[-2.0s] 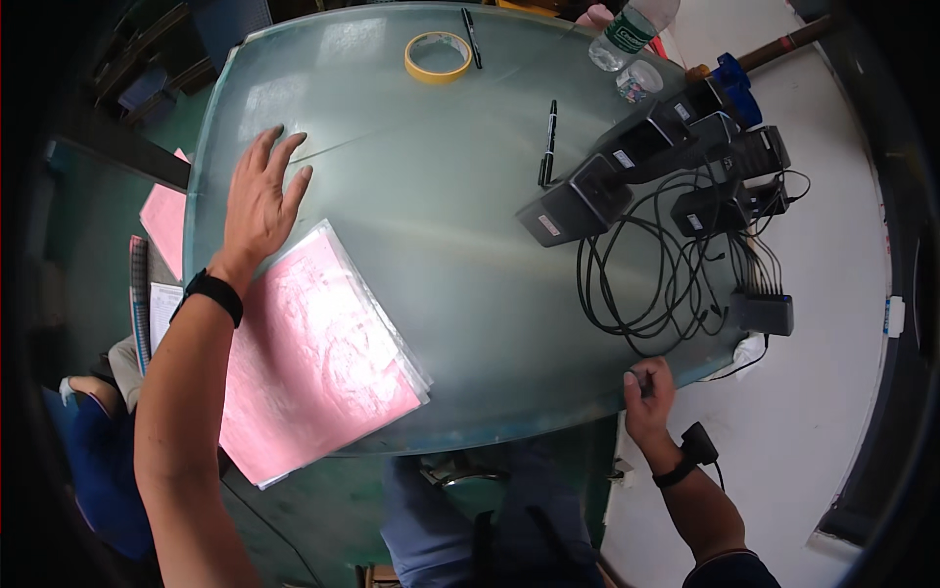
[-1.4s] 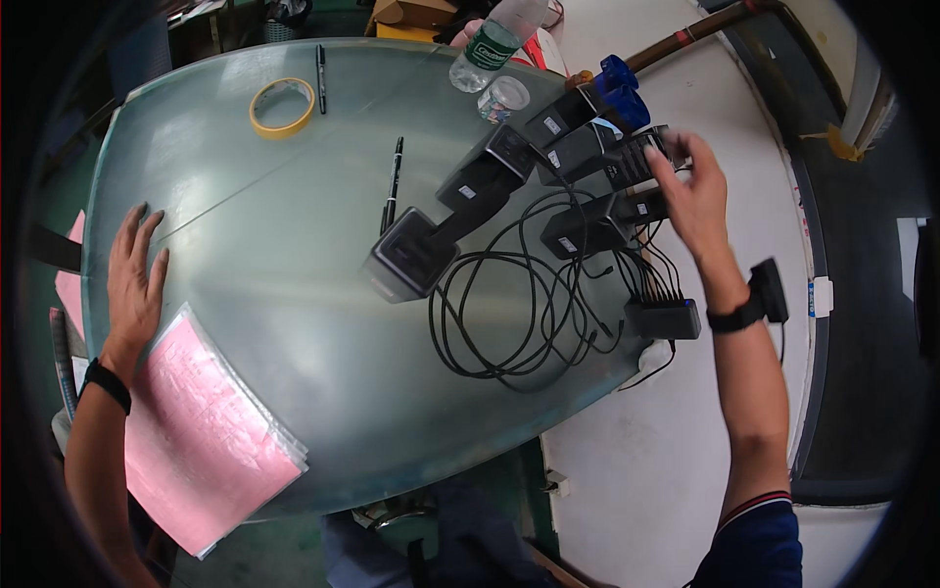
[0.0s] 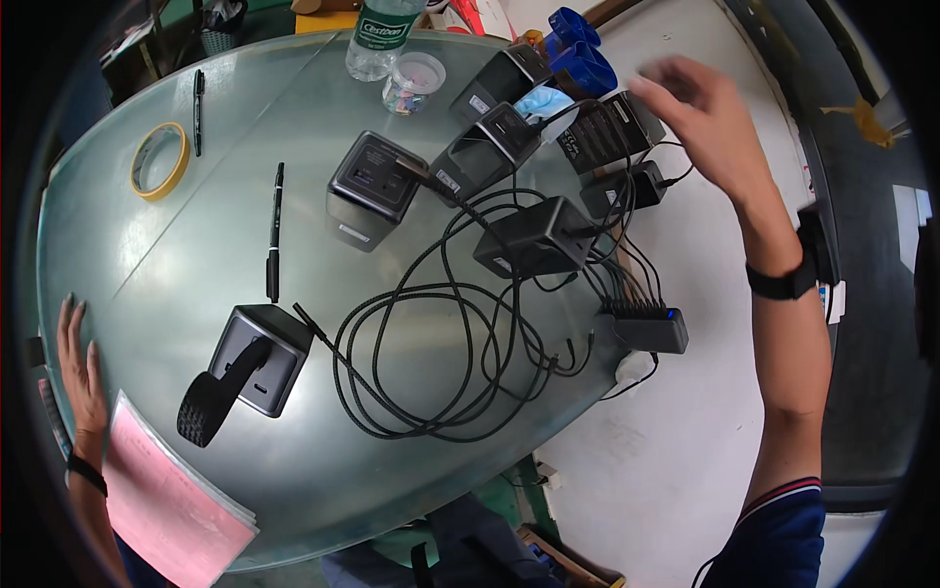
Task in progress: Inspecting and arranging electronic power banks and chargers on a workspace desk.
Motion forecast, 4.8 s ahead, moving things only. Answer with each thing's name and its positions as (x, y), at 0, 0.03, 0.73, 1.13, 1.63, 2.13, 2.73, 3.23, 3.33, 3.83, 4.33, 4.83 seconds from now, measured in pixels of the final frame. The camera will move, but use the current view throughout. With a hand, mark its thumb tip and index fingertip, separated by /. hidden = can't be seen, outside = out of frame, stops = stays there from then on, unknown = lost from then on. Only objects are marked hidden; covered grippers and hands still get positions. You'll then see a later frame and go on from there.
right hand: (629, 89)/(646, 94) (655, 96)/(668, 104) (667, 202)/(686, 189) (645, 199)/(662, 194) (636, 193)/(653, 205) (634, 201)/(646, 215) (561, 68)/(577, 44) (522, 99)/(525, 55) (521, 100)/(523, 56) (520, 89)/(519, 37) (590, 142)/(593, 100) (627, 244)/(648, 212)

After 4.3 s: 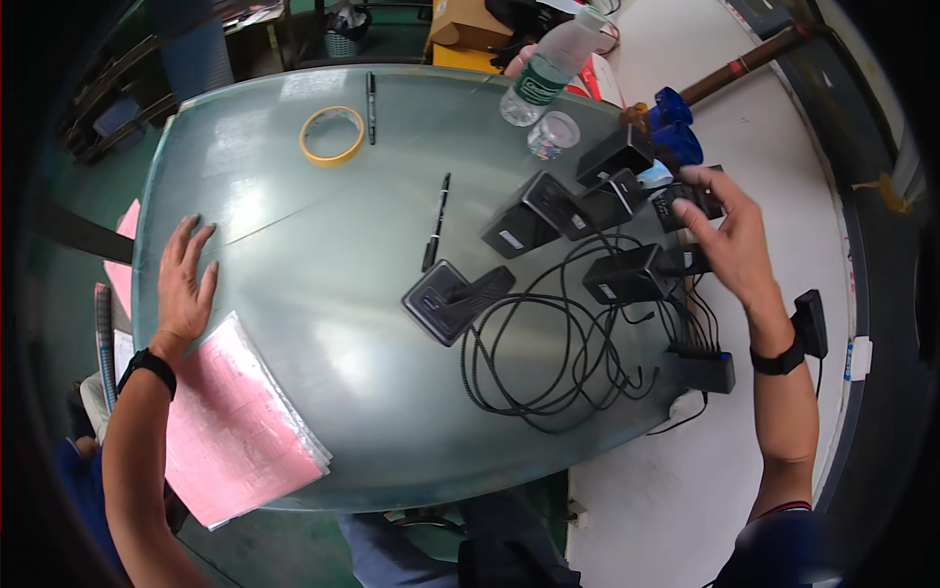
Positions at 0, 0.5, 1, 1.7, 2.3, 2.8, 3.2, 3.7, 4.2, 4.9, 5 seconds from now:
black power bank with white label: (608, 203) (608, 203) (608, 203) (608, 203) (608, 203) (608, 203) (608, 203) (599, 220) (571, 191) (589, 211) (589, 211)
left hand: (210, 267)/(207, 228) (212, 264)/(209, 225) (211, 264)/(209, 225) (209, 264)/(205, 227) (204, 254)/(204, 219) (193, 246)/(194, 211) (199, 251)/(199, 214) (209, 257)/(205, 221) (209, 262)/(205, 226) (216, 245)/(212, 212) (218, 245)/(214, 212)
right hand: (684, 208)/(688, 177) (700, 285)/(716, 263) (677, 283)/(682, 277) (673, 278)/(680, 285) (597, 408)/(604, 410) (603, 412)/(609, 414) (632, 381)/(645, 366) (600, 202)/(615, 164) (563, 176)/(578, 130) (595, 382)/(609, 352) (572, 310)/(597, 261)

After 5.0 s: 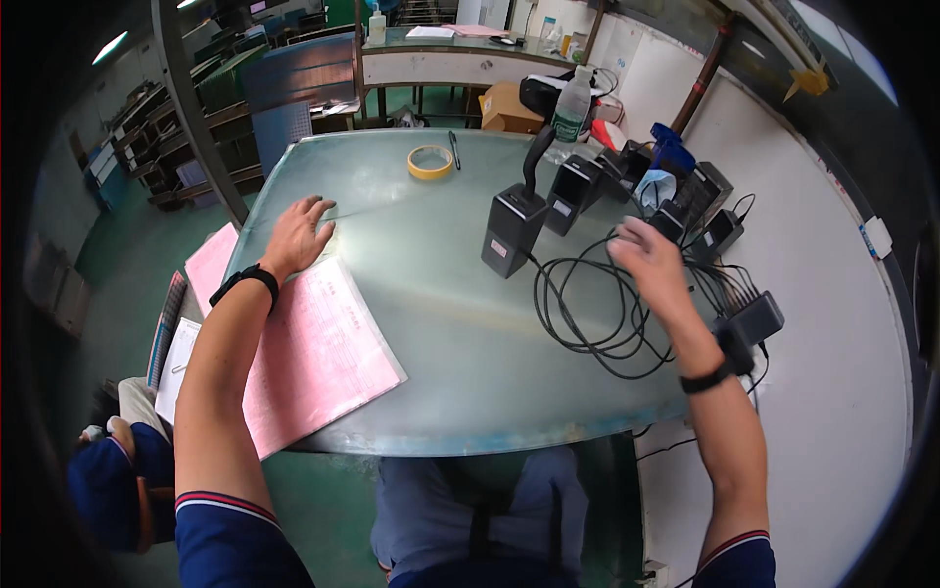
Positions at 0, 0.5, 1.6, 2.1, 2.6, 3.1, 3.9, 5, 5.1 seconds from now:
right hand: (613, 247)/(625, 221) (547, 213)/(579, 202) (680, 348)/(680, 362) (681, 347)/(680, 361) (682, 349)/(682, 364) (671, 354)/(676, 373) (681, 349)/(684, 362) (597, 177)/(630, 179) (596, 181)/(630, 182)

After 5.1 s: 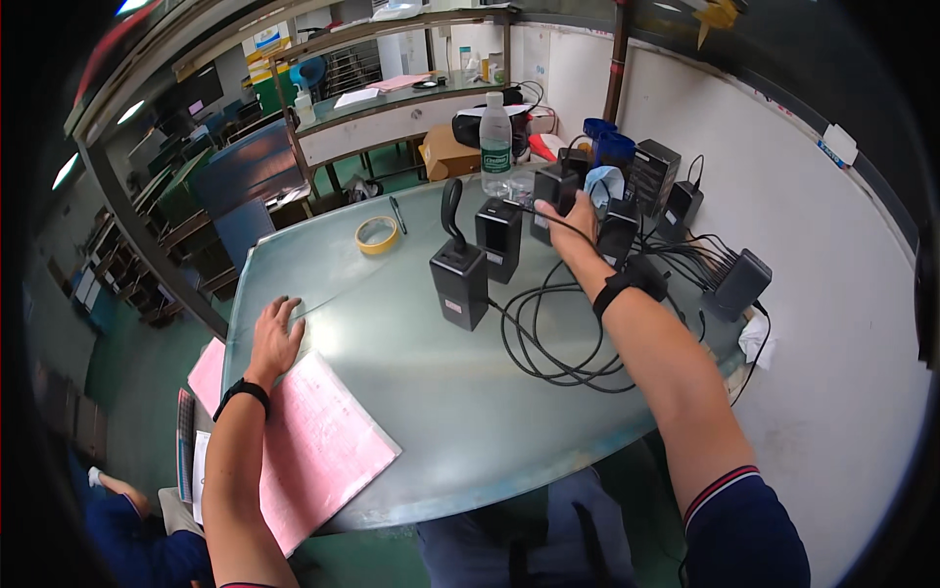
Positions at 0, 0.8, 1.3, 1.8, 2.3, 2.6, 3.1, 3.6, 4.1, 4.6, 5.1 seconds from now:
right hand: (538, 204)/(574, 192) (601, 351)/(599, 329) (651, 369)/(664, 374) (647, 370)/(661, 375) (648, 371)/(661, 376) (649, 368)/(662, 373) (649, 370)/(663, 376) (646, 371)/(660, 377) (647, 371)/(661, 377) (648, 371)/(660, 378) (651, 380)/(662, 384)

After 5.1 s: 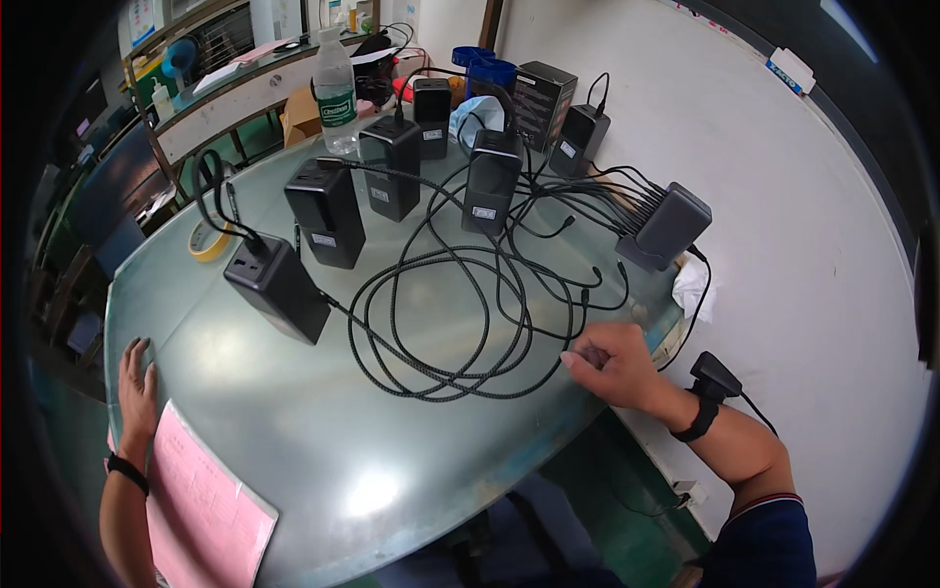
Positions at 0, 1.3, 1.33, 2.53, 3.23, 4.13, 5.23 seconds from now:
right hand: (567, 360)/(582, 362) (580, 363)/(595, 366) (579, 363)/(595, 366) (576, 361)/(593, 363) (578, 358)/(596, 362) (585, 351)/(605, 357) (587, 317)/(596, 318)

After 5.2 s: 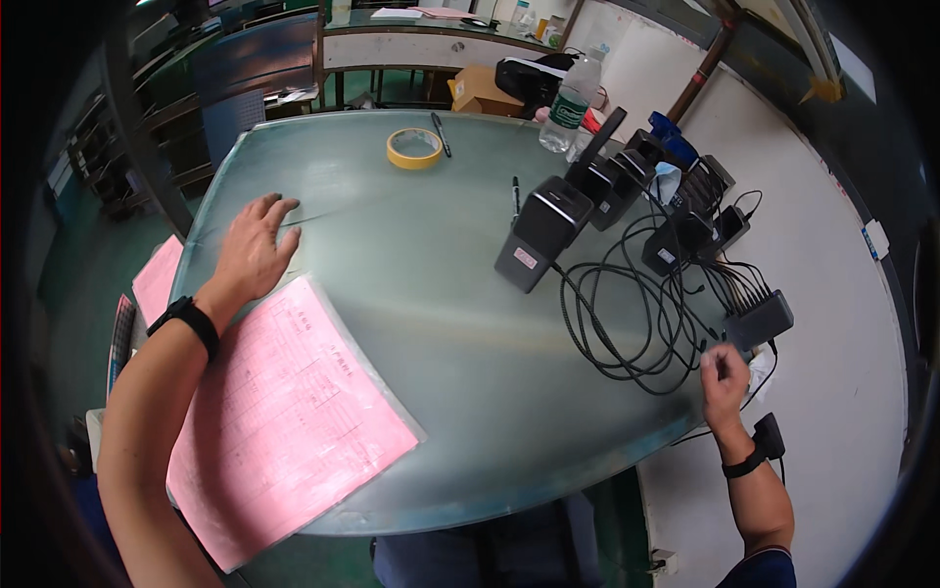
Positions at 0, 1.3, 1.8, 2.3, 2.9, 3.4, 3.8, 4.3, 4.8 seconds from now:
left hand: (292, 230)/(291, 203) (287, 234)/(284, 205) (290, 230)/(287, 203) (297, 229)/(294, 202) (268, 243)/(266, 234) (432, 363)/(429, 316) (400, 314)/(394, 264) (394, 367)/(364, 293) (434, 372)/(397, 298)
right hand: (704, 356)/(707, 360) (588, 253)/(544, 176) (579, 256)/(543, 197) (621, 249)/(620, 186) (567, 454)/(578, 439) (673, 528)/(672, 526) outside/(633, 586) (677, 534)/(652, 548) (663, 521)/(646, 523)

